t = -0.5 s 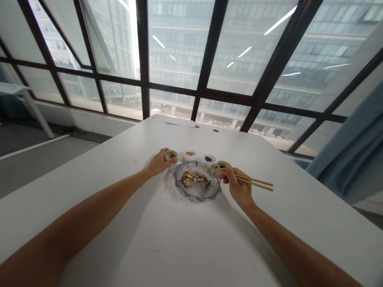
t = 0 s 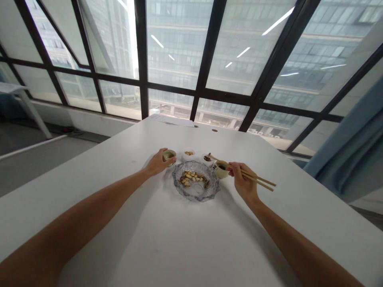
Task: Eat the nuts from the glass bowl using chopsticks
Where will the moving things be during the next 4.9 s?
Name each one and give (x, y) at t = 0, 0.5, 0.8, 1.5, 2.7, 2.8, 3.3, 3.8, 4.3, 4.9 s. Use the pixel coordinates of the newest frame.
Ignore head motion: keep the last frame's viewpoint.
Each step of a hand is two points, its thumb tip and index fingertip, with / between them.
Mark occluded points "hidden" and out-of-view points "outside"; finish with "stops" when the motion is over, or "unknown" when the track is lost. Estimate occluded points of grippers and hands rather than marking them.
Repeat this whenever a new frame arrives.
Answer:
pair of wooden chopsticks: (242, 171) (238, 175) (235, 176) (238, 168) (229, 163) (216, 159) (227, 167) (221, 172) (227, 171) (231, 166)
left hand: (175, 158)/(168, 150) (175, 158)/(168, 150) (175, 158)/(168, 150) (176, 162)/(169, 151) (176, 164)/(172, 149) (176, 164)/(172, 149) (177, 164)/(173, 150) (177, 164)/(172, 151) (176, 160)/(169, 150) (190, 158)/(188, 146)
right hand: (234, 162)/(229, 166) (226, 167)/(225, 179) (222, 169)/(224, 182) (238, 158)/(231, 166) (226, 153)/(217, 162) (211, 149)/(204, 158) (218, 156)/(214, 167) (213, 164)/(210, 173) (226, 159)/(223, 168) (229, 157)/(219, 164)

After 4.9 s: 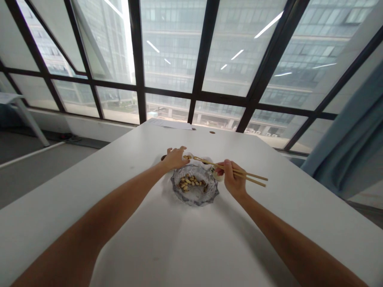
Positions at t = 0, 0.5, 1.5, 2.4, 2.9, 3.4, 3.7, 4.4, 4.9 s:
pair of wooden chopsticks: (229, 169) (230, 167) (227, 182) (218, 156) (219, 178) (217, 181) (217, 179) (219, 177) (216, 182)
left hand: (189, 161)/(187, 149) (188, 161)/(187, 149) (173, 171)/(169, 156) (174, 168)/(168, 157) stops
right hand: (226, 160)/(217, 167) (222, 156)/(215, 167) (227, 171)/(222, 180) (215, 145)/(210, 154) (207, 170)/(206, 181) (202, 175)/(205, 186) (203, 172)/(206, 183) (207, 169)/(207, 179) (203, 175)/(206, 186)

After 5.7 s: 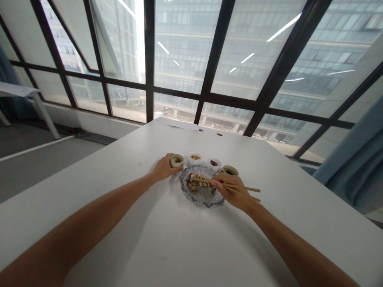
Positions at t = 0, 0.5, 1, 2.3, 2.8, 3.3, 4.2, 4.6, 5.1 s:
pair of wooden chopsticks: (226, 186) (225, 188) (230, 172) (255, 166) (238, 175) (234, 178) (228, 179) (253, 165) (266, 163)
left hand: (182, 168)/(177, 157) (182, 168)/(178, 157) (181, 169)/(176, 156) (214, 167)/(212, 152) (187, 156)/(185, 151) (180, 157)/(175, 153) (181, 158)/(176, 153) (184, 164)/(177, 153) (183, 163)/(176, 153)
right hand: (211, 180)/(211, 187) (210, 182)/(210, 189) (228, 161)/(223, 170) (245, 155)/(239, 167) (224, 170)/(228, 182) (220, 171)/(221, 183) (217, 171)/(216, 182) (246, 153)/(239, 164) (249, 154)/(252, 168)

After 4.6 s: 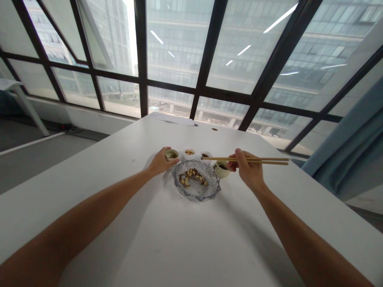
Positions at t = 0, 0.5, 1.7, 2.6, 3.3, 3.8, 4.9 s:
pair of wooden chopsticks: (244, 159) (257, 156) (231, 168) (221, 159) (222, 173) (220, 173) (209, 159)
right hand: (237, 148)/(231, 159) (241, 148)/(243, 162) (218, 161)/(220, 174) (214, 148)/(207, 159) (208, 166)/(210, 179) (207, 166)/(207, 176) (200, 151)/(197, 158)

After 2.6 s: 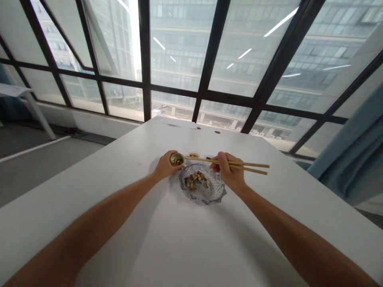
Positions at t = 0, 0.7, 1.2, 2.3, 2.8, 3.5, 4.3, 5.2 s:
pair of wooden chopsticks: (226, 163) (228, 177) (225, 177) (214, 163) (219, 175) (226, 172) (223, 175) (238, 165)
left hand: (183, 166)/(178, 154) (183, 164)/(177, 153) (183, 164)/(177, 153) (184, 166)/(178, 153) (183, 165)/(177, 153) (182, 163)/(176, 153) (186, 153)/(181, 147) (194, 162)/(193, 147)
right hand: (219, 153)/(212, 162) (214, 170)/(216, 183) (213, 170)/(212, 180) (206, 155)/(202, 162) (207, 168)/(210, 181) (212, 165)/(214, 179) (209, 168)/(212, 181) (240, 153)/(233, 163)

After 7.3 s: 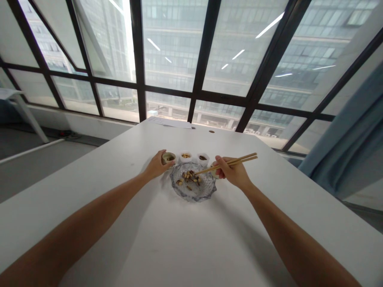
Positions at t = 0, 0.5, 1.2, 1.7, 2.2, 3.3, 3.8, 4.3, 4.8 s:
pair of wooden chopsticks: (226, 164) (228, 162) (246, 160) (235, 161) (227, 167) (234, 159) (216, 156) (221, 169) (225, 169)
left hand: (173, 161)/(167, 151) (174, 163)/(168, 152) (204, 163)/(203, 148) (204, 164)/(203, 147) (179, 157)/(177, 150) (173, 166)/(169, 150) stops
right hand: (215, 156)/(215, 169) (224, 151)/(219, 162) (240, 148)/(231, 156) (229, 151)/(224, 160) (214, 163)/(218, 174) (230, 148)/(227, 160) (207, 146)/(202, 157) (209, 159)/(211, 174) (209, 164)/(214, 177)

